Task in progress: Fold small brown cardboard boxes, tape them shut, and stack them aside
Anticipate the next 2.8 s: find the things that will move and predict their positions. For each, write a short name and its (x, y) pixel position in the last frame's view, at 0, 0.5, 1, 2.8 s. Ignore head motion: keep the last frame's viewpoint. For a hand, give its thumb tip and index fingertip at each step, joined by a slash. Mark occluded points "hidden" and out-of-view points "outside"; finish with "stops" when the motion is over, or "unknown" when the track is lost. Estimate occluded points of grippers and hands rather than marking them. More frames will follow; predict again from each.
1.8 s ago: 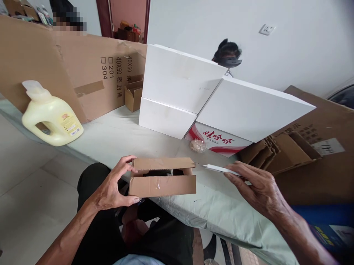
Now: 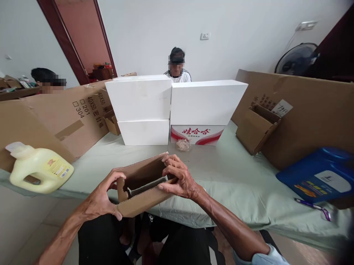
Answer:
small brown cardboard box: (144, 186) (150, 182) (146, 181) (237, 130)
left hand: (124, 216)/(123, 179) (129, 187)/(108, 172) (127, 165)/(107, 162) (141, 186)/(140, 185)
right hand: (158, 187)/(166, 179) (180, 160)/(181, 165) (175, 193)/(179, 198) (228, 145)/(233, 143)

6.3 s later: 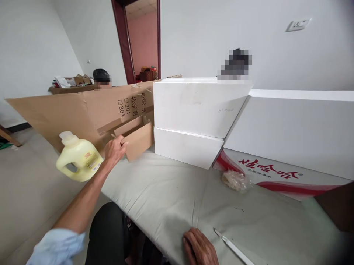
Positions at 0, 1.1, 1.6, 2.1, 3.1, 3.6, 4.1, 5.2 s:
small brown cardboard box: (136, 138) (184, 235) outside (189, 254) (183, 242) (183, 247) (183, 246) (186, 255)
white utility knife: (235, 249) (235, 249) hidden hidden (206, 261) (201, 252) (202, 253) hidden
piece of clear tape: hidden hidden outside (189, 251) (181, 226) (184, 230) (182, 229) (182, 228)
left hand: (127, 142)/(126, 144) (129, 256)/(137, 235) outside/(151, 231) outside/(147, 210) outside/(141, 229) outside/(143, 230) outside/(145, 228) (148, 229)/(161, 223)

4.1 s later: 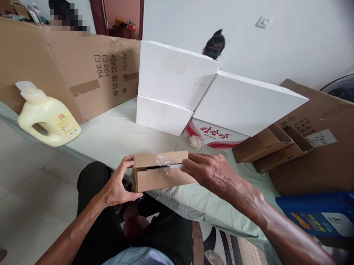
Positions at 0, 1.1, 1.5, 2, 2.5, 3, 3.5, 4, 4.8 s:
small brown cardboard box: (163, 171) (166, 169) (165, 170) (162, 172) (164, 174) (162, 172) (182, 187) (171, 174) (163, 172)
white utility knife: (176, 166) hidden hidden hidden (195, 194) stops
piece of clear tape: (163, 163) (165, 158) (163, 159) (164, 159) (161, 146) (156, 130) (187, 165) (218, 136) hidden
left hand: (139, 190)/(137, 164) (141, 162)/(151, 157) (151, 157)/(157, 159) (158, 156)/(159, 159) (166, 161)/(166, 165) (160, 134)/(153, 139) (185, 159)/(180, 164) (155, 168)/(158, 157) (139, 170)/(143, 154)
right hand: (184, 164)/(192, 173) (181, 176)/(180, 162) (177, 180)/(177, 167) (170, 182)/(173, 167) (168, 185)/(173, 161) (170, 184)/(175, 163) (196, 166)/(186, 168) (221, 135)/(214, 138) (203, 144)/(201, 140)

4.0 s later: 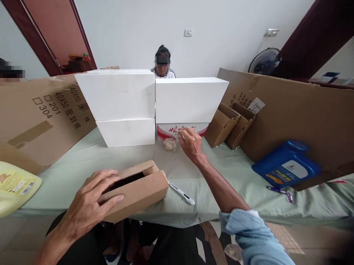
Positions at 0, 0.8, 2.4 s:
small brown cardboard box: (134, 191) (133, 191) (145, 198)
left hand: (119, 191)/(120, 179) (107, 201)/(108, 181) (114, 189)/(113, 181)
right hand: (179, 132)/(176, 136) (173, 145)/(170, 141) (168, 225)/(169, 176)

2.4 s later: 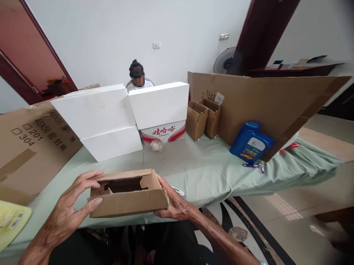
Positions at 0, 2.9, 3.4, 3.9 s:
small brown cardboard box: (128, 194) (268, 113) (229, 121) (178, 174)
right hand: (155, 216)/(153, 172) (252, 143)/(254, 139) (228, 145)/(229, 141) (194, 186)/(186, 181)

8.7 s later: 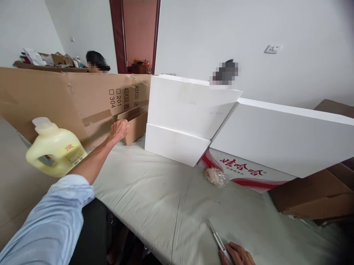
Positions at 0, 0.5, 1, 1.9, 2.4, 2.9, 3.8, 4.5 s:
small brown cardboard box: (134, 125) (144, 161) (169, 246) (171, 222) (168, 224) (164, 227) (166, 225) (170, 238)
white utility knife: (220, 244) (220, 244) (220, 244) (230, 238) (215, 229) (194, 241) (183, 221) outside

